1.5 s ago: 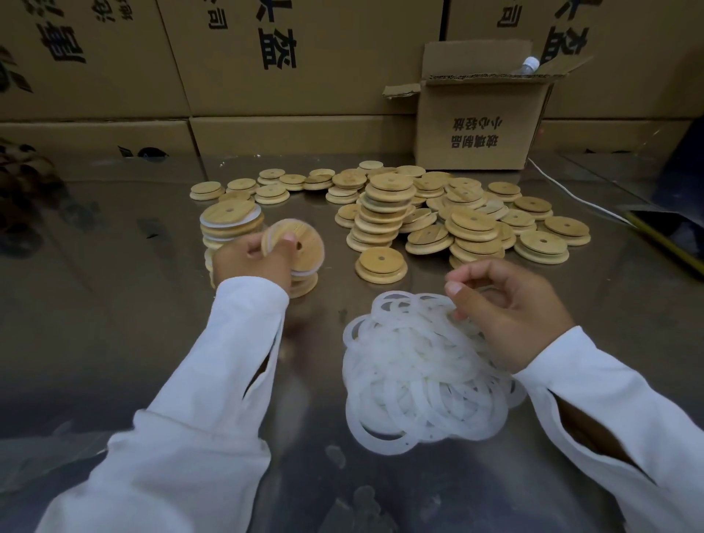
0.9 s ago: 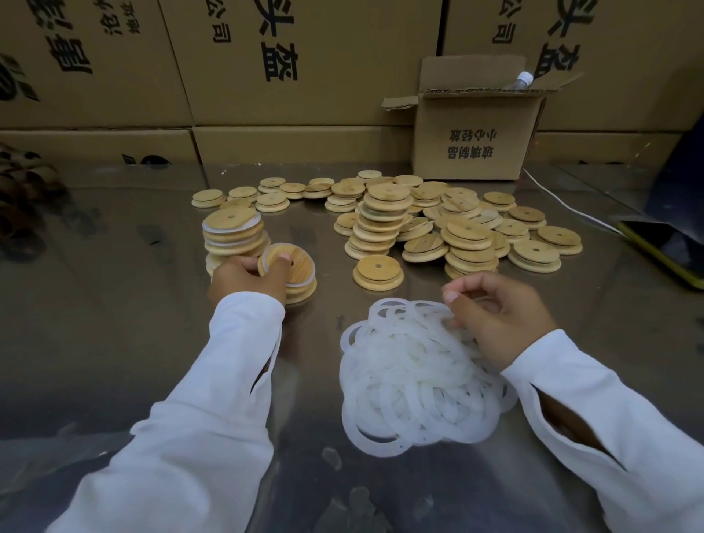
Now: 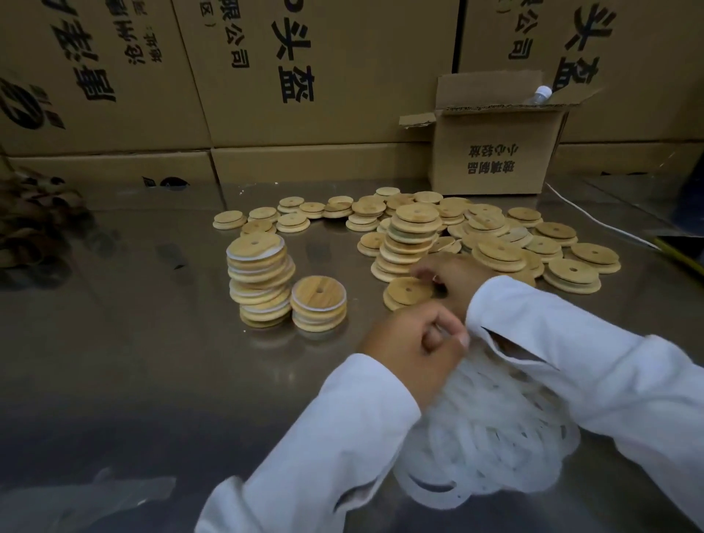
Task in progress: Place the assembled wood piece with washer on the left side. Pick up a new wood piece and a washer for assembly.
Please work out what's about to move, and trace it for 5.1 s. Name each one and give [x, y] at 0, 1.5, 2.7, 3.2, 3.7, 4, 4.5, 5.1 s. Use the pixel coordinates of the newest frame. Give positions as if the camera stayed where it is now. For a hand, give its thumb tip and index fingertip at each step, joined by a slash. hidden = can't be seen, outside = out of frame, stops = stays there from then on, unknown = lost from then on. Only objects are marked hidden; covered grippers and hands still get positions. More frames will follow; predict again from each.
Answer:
round wooden lid with hole: [409, 293] [419, 305] [442, 314] [472, 324] [469, 316] [464, 311] [461, 312] [458, 310]
translucent white ring washer: hidden hidden [453, 330] [469, 319] [465, 312] [459, 306] stops
left hand: [466, 337]/[471, 346] [410, 289]/[421, 285] [423, 273]/[446, 287] [456, 306]/[472, 292] [451, 305]/[467, 287] [444, 301]/[465, 288] [451, 292]/[462, 284] [436, 284]/[459, 280]
right hand: [418, 295]/[404, 267] [491, 349]/[475, 345] [465, 307]/[472, 307] [478, 286]/[480, 287] [484, 284]/[489, 287] [483, 282]/[485, 289] stops

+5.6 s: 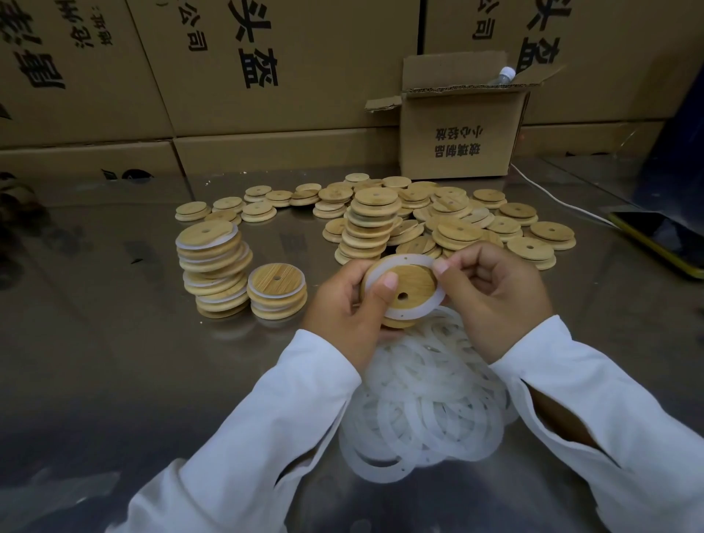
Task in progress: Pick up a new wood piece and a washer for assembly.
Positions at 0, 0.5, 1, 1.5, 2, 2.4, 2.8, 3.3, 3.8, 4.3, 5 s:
round wooden lid with hole: [401, 293] [400, 296] [398, 294] [393, 287] [397, 283] [393, 275] [402, 269] [399, 306] [389, 285] [379, 278] [399, 274]
translucent white ring washer: [405, 287] [403, 289] [400, 288] [397, 283] [400, 280] [394, 272] [403, 265] [400, 306] [390, 284] [381, 277] [399, 274]
left hand: [392, 273]/[406, 270] [392, 273]/[405, 272] [385, 270]/[402, 271] [377, 263]/[397, 263] [377, 259]/[400, 259] [378, 257]/[396, 249] [382, 264]/[399, 256] [407, 287]/[411, 279] [386, 273]/[395, 261] [369, 263]/[389, 252] [399, 280]/[388, 260]
right hand: [433, 263]/[436, 271] [430, 263]/[432, 272] [427, 265]/[431, 277] [422, 265]/[429, 276] [427, 264]/[427, 275] [421, 267]/[428, 267] [439, 260]/[439, 267] [421, 272]/[420, 280] [421, 263]/[423, 275] [413, 271]/[414, 280] [428, 264]/[433, 269]

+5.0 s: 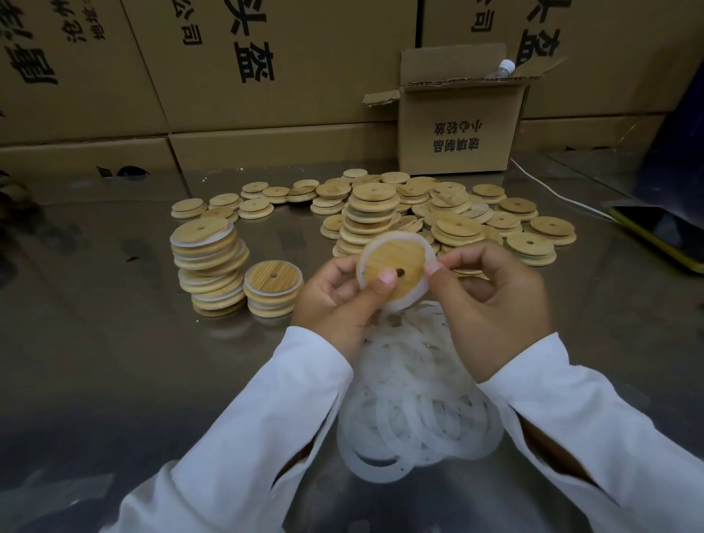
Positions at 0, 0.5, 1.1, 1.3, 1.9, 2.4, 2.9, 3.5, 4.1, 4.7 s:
round wooden lid with hole: [397, 270] [400, 302] [395, 295] [397, 301] [392, 299] [400, 297] [384, 289] [390, 287] [383, 289] [377, 285]
translucent white ring washer: [397, 270] [401, 302] [396, 293] [398, 300] [392, 299] [401, 296] [384, 288] [392, 286] [385, 289] [378, 285]
left hand: [398, 277]/[386, 256] [403, 280]/[403, 267] [390, 274]/[398, 259] [397, 280]/[399, 268] [399, 278]/[391, 263] [404, 277]/[396, 266] [385, 269]/[373, 263] [387, 269]/[375, 261] [379, 270]/[372, 265] [375, 264]/[364, 259]
right hand: [426, 260]/[432, 265] [416, 270]/[419, 280] [421, 266]/[422, 273] [418, 271]/[424, 274] [415, 275]/[415, 284] [430, 262]/[426, 275] [402, 280]/[411, 262] [425, 265]/[420, 276] [416, 273]/[414, 277] [407, 278]/[411, 276]

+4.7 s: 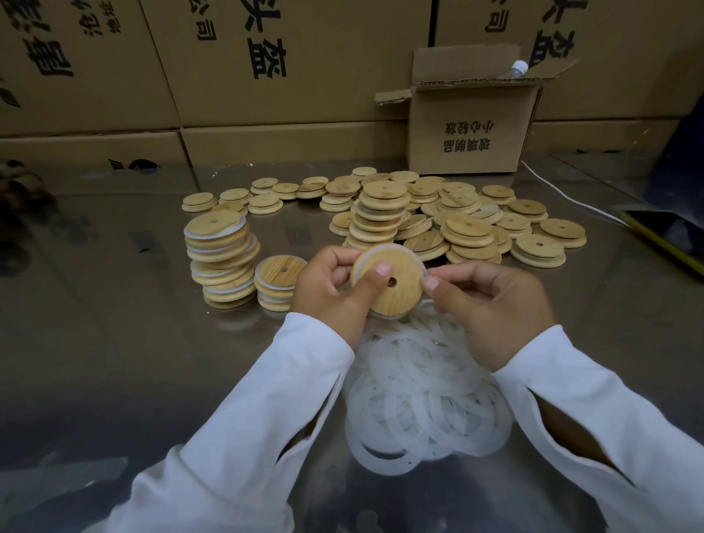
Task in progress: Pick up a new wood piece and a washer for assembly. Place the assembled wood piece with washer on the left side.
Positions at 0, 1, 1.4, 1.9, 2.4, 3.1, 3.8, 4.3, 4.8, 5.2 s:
round wooden lid with hole: [388, 281] [387, 278] [382, 271] [388, 281] [390, 278] [301, 247] [275, 265] stops
translucent white ring washer: [389, 281] [388, 278] [384, 272] [390, 281] [392, 278] [302, 247] [275, 264] stops
left hand: [386, 261]/[376, 256] [393, 261]/[376, 250] [393, 260]/[374, 246] [387, 262]/[373, 257] [389, 260]/[376, 255] [296, 225]/[281, 226] [265, 247]/[259, 263] [257, 246]/[234, 257] [378, 264]/[375, 256] [389, 278]/[391, 270]
right hand: [418, 276]/[422, 274] [412, 300]/[408, 279] [407, 309]/[402, 273] [417, 295]/[416, 279] [425, 286]/[446, 274] [437, 270]/[444, 287] [443, 270]/[453, 297] [442, 270]/[452, 287] [469, 239]/[481, 221] [456, 231]/[479, 213]

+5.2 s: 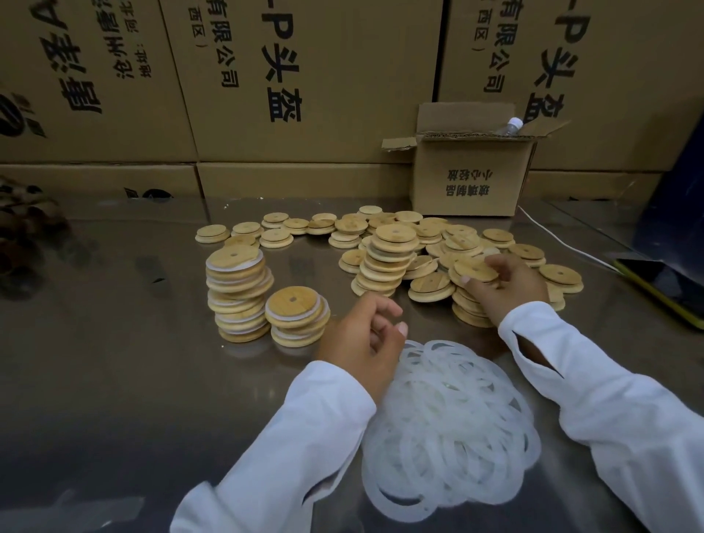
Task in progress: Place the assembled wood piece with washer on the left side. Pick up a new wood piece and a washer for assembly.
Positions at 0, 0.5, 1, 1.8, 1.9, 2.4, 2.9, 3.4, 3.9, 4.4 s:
round wooden lid with hole: [474, 271] [432, 321] [410, 325] [426, 330] [429, 331] [437, 337] [440, 338] [440, 334] [438, 327] [439, 352]
translucent white ring washer: hidden hidden hidden [441, 336] [440, 336] [437, 337] [436, 336] [439, 330] [437, 322] [436, 350]
left hand: [403, 320]/[406, 314] [400, 293]/[417, 323] [397, 312]/[401, 327] [406, 308]/[427, 309] [406, 304]/[429, 309] [429, 324]/[445, 319] [427, 319]/[448, 323] [421, 314]/[446, 318] [428, 316]/[443, 314] [439, 334]/[451, 331]
right hand: [462, 274]/[482, 258] [418, 351]/[437, 282] [471, 376]/[471, 370] [454, 321]/[462, 325] [453, 319]/[460, 325] [449, 316]/[459, 320] [454, 315]/[463, 317] [461, 308]/[464, 313] [462, 309]/[469, 307] [457, 318]/[462, 328]

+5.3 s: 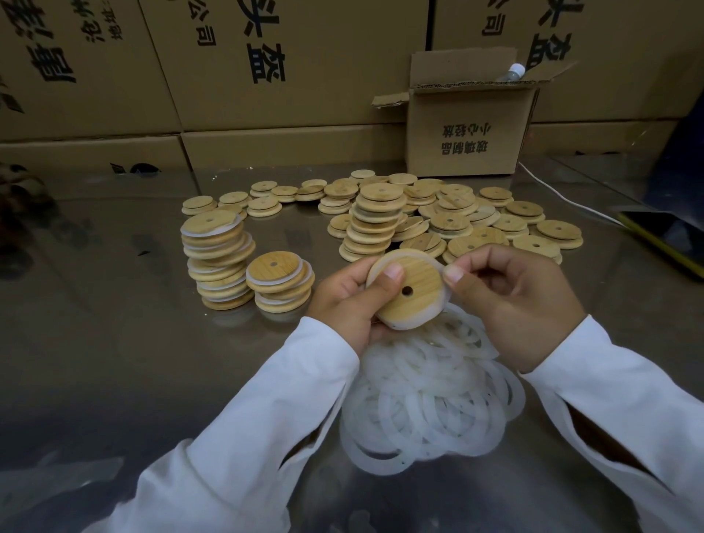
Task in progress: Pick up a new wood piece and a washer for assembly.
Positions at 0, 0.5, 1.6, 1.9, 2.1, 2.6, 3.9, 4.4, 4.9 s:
left hand: [403, 275]/[419, 266] [411, 274]/[417, 269] [416, 296]/[403, 279] [409, 290]/[398, 273] [405, 286]/[398, 269] [411, 283]/[391, 262] [414, 287]/[398, 261] [426, 308]/[411, 267] [421, 292]/[425, 276]
right hand: [438, 267]/[442, 274] [435, 272]/[442, 275] [441, 271]/[441, 277] [440, 267]/[437, 275] [441, 266]/[439, 274] [433, 267]/[436, 278] [431, 276]/[438, 286] [438, 272]/[437, 276] [434, 280]/[438, 288]

